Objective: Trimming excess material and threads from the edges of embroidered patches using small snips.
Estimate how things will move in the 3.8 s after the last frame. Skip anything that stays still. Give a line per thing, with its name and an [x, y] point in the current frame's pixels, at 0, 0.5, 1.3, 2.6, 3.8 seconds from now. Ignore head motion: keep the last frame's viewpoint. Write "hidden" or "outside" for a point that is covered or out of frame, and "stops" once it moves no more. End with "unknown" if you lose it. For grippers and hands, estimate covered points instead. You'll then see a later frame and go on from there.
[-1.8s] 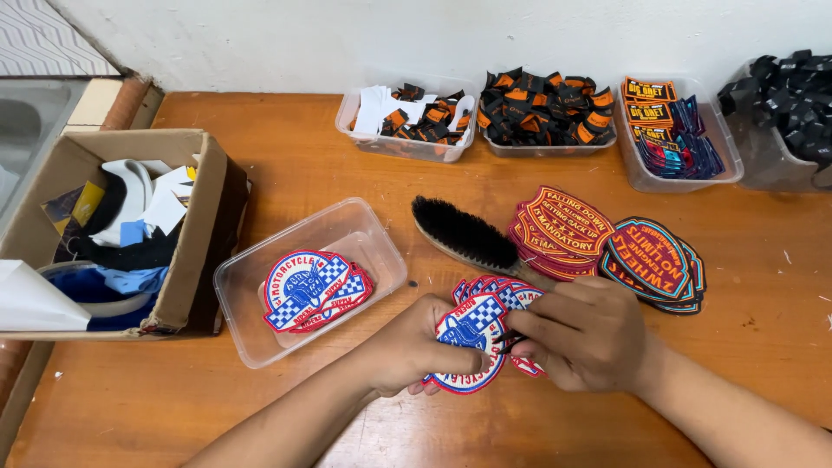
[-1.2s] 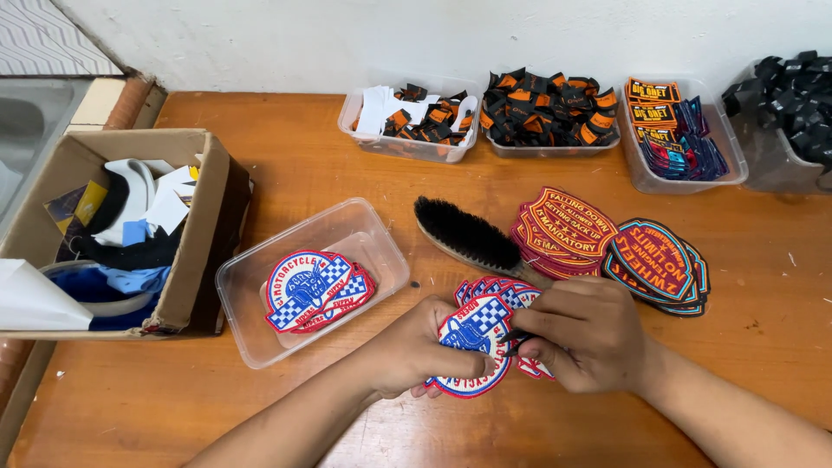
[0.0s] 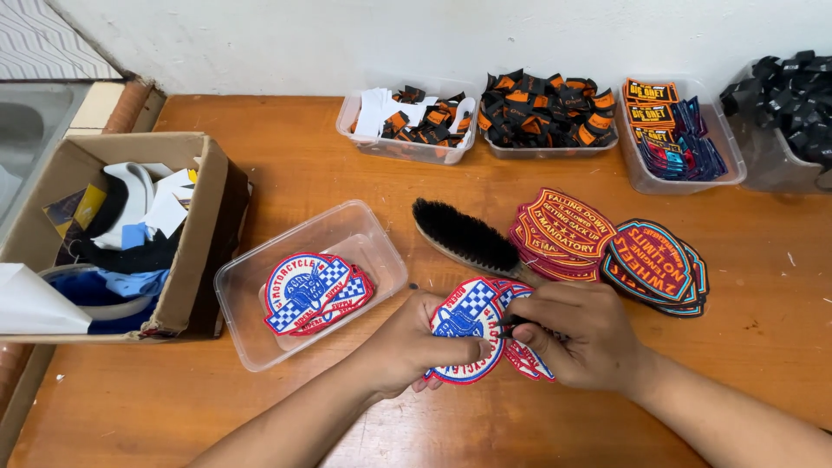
small black thread snips: [512, 326] [508, 329] [512, 331] [512, 343] [511, 344]

